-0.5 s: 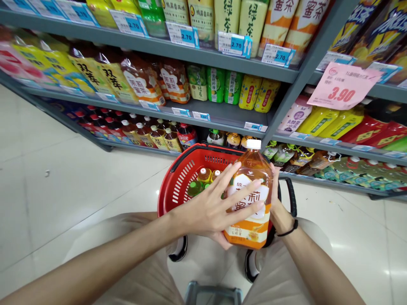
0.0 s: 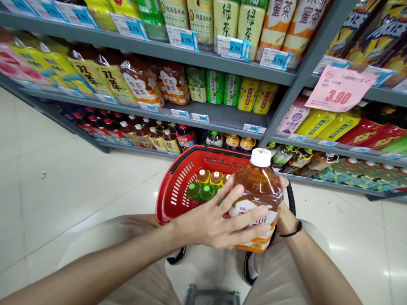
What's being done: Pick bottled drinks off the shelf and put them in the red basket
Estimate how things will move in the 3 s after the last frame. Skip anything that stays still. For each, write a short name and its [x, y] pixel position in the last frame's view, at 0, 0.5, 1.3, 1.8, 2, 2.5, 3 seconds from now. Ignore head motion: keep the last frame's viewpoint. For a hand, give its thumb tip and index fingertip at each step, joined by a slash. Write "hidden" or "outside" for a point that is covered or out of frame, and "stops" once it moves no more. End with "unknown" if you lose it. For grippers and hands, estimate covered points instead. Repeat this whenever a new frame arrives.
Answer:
large jasmine honey tea bottle with orange and white label: [256, 202] [255, 199] [234, 183] [224, 181] [221, 177] [217, 182] [214, 185]
left hand: [243, 232]/[267, 226] [243, 235]/[264, 219] [243, 202]/[234, 152] [231, 189]/[213, 141] [222, 177]/[208, 136] [217, 162]/[211, 150] [216, 170]/[209, 153]

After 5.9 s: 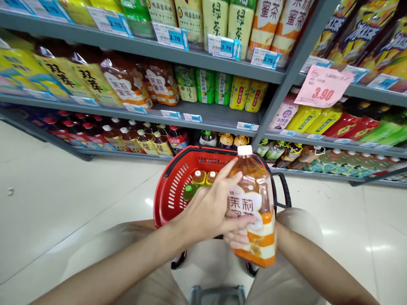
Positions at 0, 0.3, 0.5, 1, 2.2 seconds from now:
large jasmine honey tea bottle with orange and white label: [251, 208] [237, 194] [230, 184] [221, 179] [213, 169]
left hand: [253, 221]/[241, 176] [239, 191]/[229, 159] [233, 181]/[230, 160] [225, 166]/[216, 164] [209, 165]/[205, 150]

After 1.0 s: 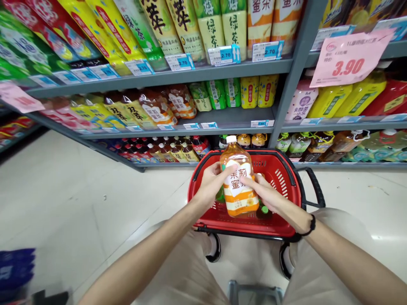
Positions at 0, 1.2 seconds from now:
large jasmine honey tea bottle with orange and white label: [238, 178] [230, 170]
left hand: [239, 166]/[232, 164] [223, 166]/[220, 152]
right hand: [238, 178]/[236, 176] [233, 195]/[244, 169]

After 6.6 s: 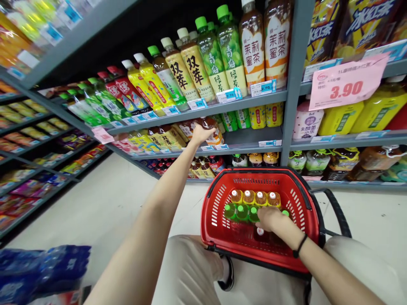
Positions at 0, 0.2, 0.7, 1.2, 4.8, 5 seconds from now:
large jasmine honey tea bottle with orange and white label: [211, 131] [222, 129] [226, 133] [239, 188] [247, 220] [244, 209]
left hand: [214, 130]/[201, 122] [230, 136]/[217, 120] [236, 138]/[216, 124] [219, 173]/[227, 170] [247, 216]/[243, 180] [235, 200]/[236, 175]
right hand: [259, 227]/[261, 220] [257, 226]/[261, 220] [259, 214]/[260, 210] [252, 179]/[240, 187] unknown

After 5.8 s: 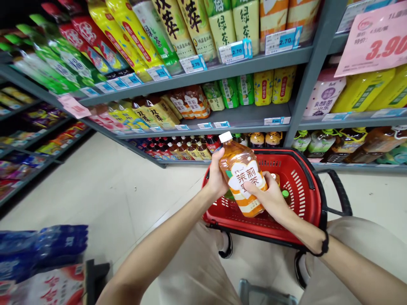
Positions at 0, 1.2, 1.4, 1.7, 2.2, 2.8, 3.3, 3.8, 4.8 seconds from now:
large jasmine honey tea bottle with orange and white label: [243, 176] [247, 183] [242, 177] [230, 174] [234, 178] [234, 180] [244, 178] [237, 179] hidden
left hand: [225, 146]/[245, 149] [237, 149]/[245, 155] [230, 146]/[238, 151] [215, 138]/[224, 144] [221, 147]/[228, 148] [217, 146]/[228, 146] [232, 162]/[233, 143] [230, 151]/[234, 155] unknown
right hand: [243, 183]/[254, 179] [261, 171]/[238, 185] [267, 167]/[241, 178] [259, 169]/[247, 169] [249, 196]/[252, 168] [254, 188]/[259, 167] [272, 175]/[248, 184] [265, 173]/[252, 175] [282, 202]/[280, 202]

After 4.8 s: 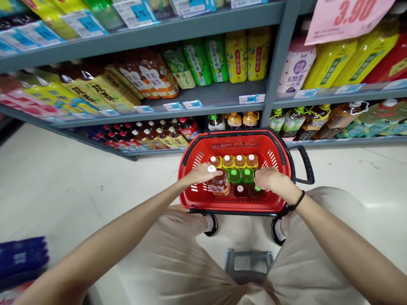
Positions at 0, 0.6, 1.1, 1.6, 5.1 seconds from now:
right hand: [258, 180]/[257, 180] [258, 180]/[258, 180] [254, 183]/[257, 182] [232, 220]/[236, 209] unknown

